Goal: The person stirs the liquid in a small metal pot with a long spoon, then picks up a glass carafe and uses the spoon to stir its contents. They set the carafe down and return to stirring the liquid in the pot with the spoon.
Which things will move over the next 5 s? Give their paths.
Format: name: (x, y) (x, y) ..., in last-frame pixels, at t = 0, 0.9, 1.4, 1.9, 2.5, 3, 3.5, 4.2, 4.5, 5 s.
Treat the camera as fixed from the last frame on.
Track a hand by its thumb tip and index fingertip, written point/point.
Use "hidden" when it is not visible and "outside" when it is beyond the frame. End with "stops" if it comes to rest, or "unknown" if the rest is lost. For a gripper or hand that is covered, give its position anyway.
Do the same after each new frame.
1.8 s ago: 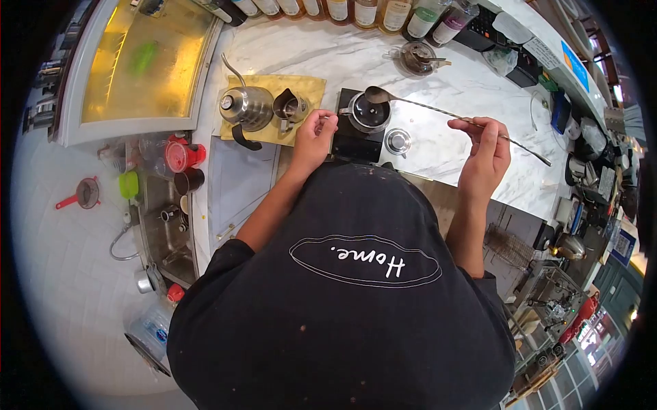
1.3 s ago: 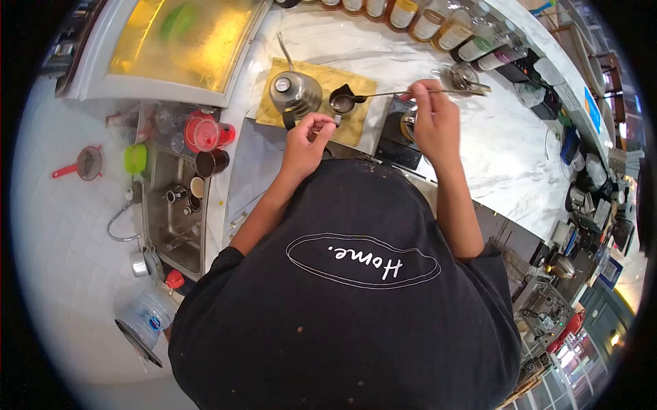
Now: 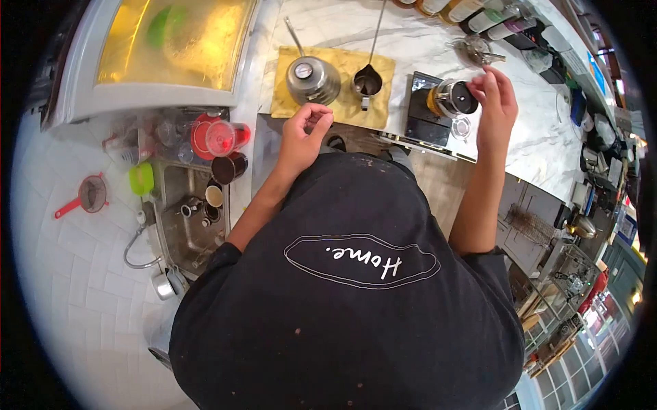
round glass carafe with spout: (473, 50) (473, 50) (471, 50) (491, 54) (514, 74) (448, 80) (412, 83) (401, 77) stops
short metal spoon: (490, 54) (490, 54) (489, 52) (511, 62) (540, 101) (477, 105) (450, 128) (428, 124) stops
left hand: (330, 114)/(330, 110) (475, 45)/(466, 39) (463, 50)/(451, 46) (483, 47)/(475, 52) (498, 97)/(491, 102) (424, 119)/(411, 125) (381, 123)/(364, 128) (366, 117)/(346, 122) (359, 117)/(339, 122) (369, 118)/(349, 124)
right hand: (488, 73)/(482, 64) (548, 97)/(541, 92) (543, 106)/(538, 102) (538, 99)/(533, 93) (546, 111)/(550, 90) (489, 126)/(494, 107) (470, 152)/(476, 133) (437, 155)/(448, 134) (431, 150)/(443, 133) (440, 144)/(446, 133)

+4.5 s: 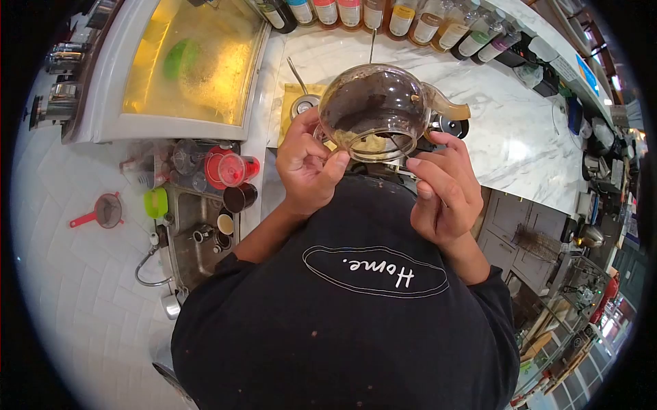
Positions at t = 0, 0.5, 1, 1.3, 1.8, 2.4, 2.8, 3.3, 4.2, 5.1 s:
round glass carafe with spout: (375, 112) (379, 113) (421, 109) (442, 106) (451, 107) (439, 104) (442, 107) (424, 117) (357, 100) (341, 93)
short metal spoon: (398, 152) (403, 152) (459, 150) (480, 134) (500, 120) (495, 123) (518, 126) (481, 150) (368, 133) (348, 127)
left hand: (345, 152)/(330, 157) (354, 152)/(338, 158) (398, 147)/(380, 150) (426, 137)/(406, 144) (441, 134)/(426, 143) (434, 131)/(428, 143) (430, 136)/(427, 147) (402, 150)/(388, 159) (326, 132)/(312, 134) (310, 126)/(298, 130)
right hand: (403, 177)/(410, 161) (413, 170)/(417, 161) (476, 151)/(465, 145) (505, 129)/(485, 125) (527, 118)/(511, 113) (498, 133)/(500, 128) (533, 140)/(530, 129) (503, 166)/(504, 159) (378, 156)/(382, 149) (368, 149)/(367, 142)

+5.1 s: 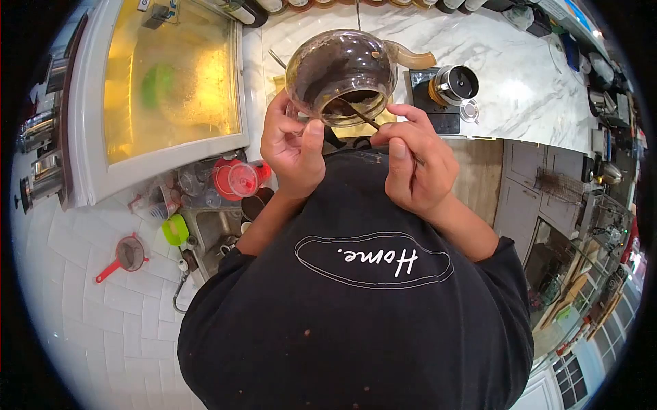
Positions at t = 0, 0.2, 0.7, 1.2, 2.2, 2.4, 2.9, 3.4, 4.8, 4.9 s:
round glass carafe with spout: (342, 77) (344, 78) (351, 77) (392, 60) (445, 47) (467, 58) (494, 69) (493, 65) (439, 49) (438, 51)
short metal spoon: (364, 117) (370, 118) (393, 113) (459, 86) (548, 77) (539, 86) (533, 96) (531, 92) (512, 72) (499, 79)
left hand: (318, 121)/(305, 128) (319, 122)/(306, 127) (329, 120)/(314, 125) (370, 92)/(360, 101) (432, 77)/(429, 89) (457, 89)/(449, 99) (488, 103)/(478, 106) (487, 99)/(478, 102) (436, 78)/(439, 93) (434, 79)/(437, 93)
right hand: (391, 135)/(389, 129) (402, 136)/(396, 126) (418, 128)/(410, 118) (497, 91)/(478, 82) (564, 106)/(565, 98) (557, 111)/(560, 104) (538, 114)/(545, 104) (540, 106)/(543, 98) (528, 72)/(516, 68) (509, 82)/(502, 77)

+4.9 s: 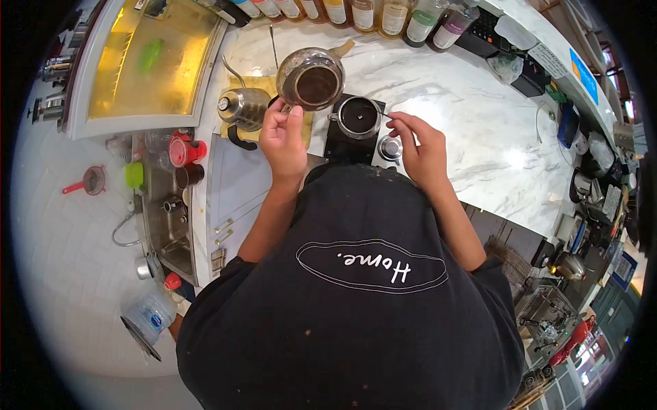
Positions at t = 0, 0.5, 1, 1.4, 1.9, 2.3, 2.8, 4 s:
round glass carafe with spout: (310, 79) (328, 84) (328, 99) (299, 91) (287, 83) (286, 95) (282, 91) (254, 88)
short metal spoon: (384, 115) (407, 113) (344, 138) (305, 128) (299, 121) (297, 123) (304, 128) (237, 125)
left hand: (295, 106)/(295, 120) (309, 116)/(303, 126) (305, 134)/(296, 138) (274, 125)/(264, 130) (265, 111)/(253, 114) (265, 116)/(253, 117) (259, 111)/(250, 113) (228, 112)/(224, 115)
right hand: (398, 121)/(392, 114) (437, 132)/(427, 117) (366, 156)/(363, 145) (320, 152)/(316, 141) (310, 124)/(305, 116) (317, 128)/(309, 121) (323, 140)/(317, 130) (249, 151)/(238, 141)

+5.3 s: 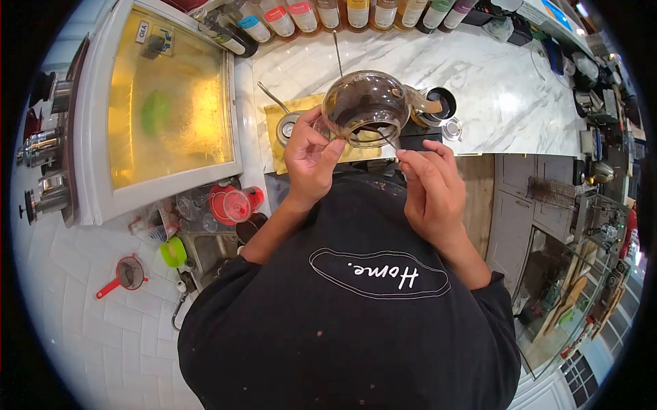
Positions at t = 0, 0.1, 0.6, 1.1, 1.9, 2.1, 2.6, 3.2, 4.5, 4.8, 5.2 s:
round glass carafe with spout: (365, 108) (365, 108) (365, 112) (368, 106) (403, 83) (391, 74) (393, 83) (422, 78) (439, 79) (435, 76) (441, 80)
short metal spoon: (388, 140) (389, 139) (385, 146) (396, 143) (451, 109) (466, 103) (474, 98) (505, 90) (479, 101) (471, 100) (482, 93)
left hand: (340, 141)/(330, 144) (339, 142)/(329, 144) (342, 145)/(329, 147) (346, 138)/(334, 142) (384, 112)/(375, 119) (380, 105)/(374, 114) (384, 114)/(385, 125) (417, 111)/(412, 120) (437, 114)/(428, 119) (434, 112)/(426, 117) (435, 108)/(427, 114)
right hand: (403, 164)/(400, 151) (403, 163)/(401, 149) (403, 165)/(400, 152) (416, 146)/(403, 140) (477, 112)/(460, 107) (495, 107)/(477, 102) (491, 104)/(480, 98) (522, 106)/(521, 97) (490, 116)/(492, 104) (485, 113)/(484, 102) (491, 87)/(476, 87)

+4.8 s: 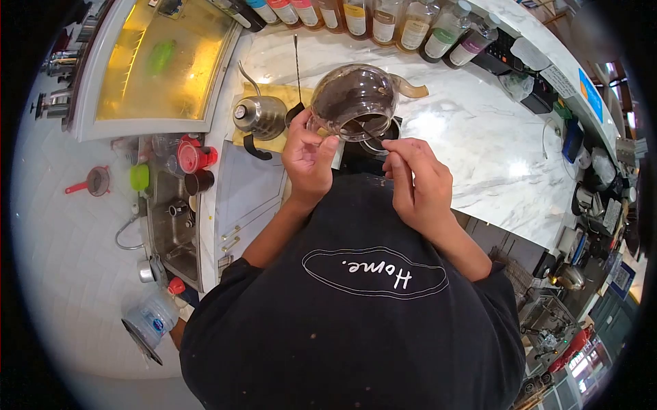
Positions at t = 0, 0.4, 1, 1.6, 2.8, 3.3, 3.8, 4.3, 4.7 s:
round glass carafe with spout: (354, 101) (366, 107) (340, 92) (344, 95) (360, 103) (360, 107) (367, 110) (337, 87) (342, 87)
short metal spoon: (372, 136) (402, 133) (418, 129) (431, 122) (385, 141) (383, 141) (385, 130) (417, 127) (407, 131)
left hand: (334, 136)/(325, 140) (345, 134)/(334, 137) (328, 124)/(321, 130) (328, 127)/(322, 134) (339, 136)/(328, 137) (339, 137)/(328, 138) (345, 139)/(333, 139) (323, 119)/(319, 127) (328, 119)/(320, 125)
right hand: (389, 155)/(386, 142) (416, 129)/(399, 125) (442, 136)/(429, 128) (455, 145)/(446, 129) (394, 156)/(391, 142) (392, 157)/(389, 142) (418, 135)/(399, 129) (443, 136)/(428, 127) (417, 154)/(415, 139)

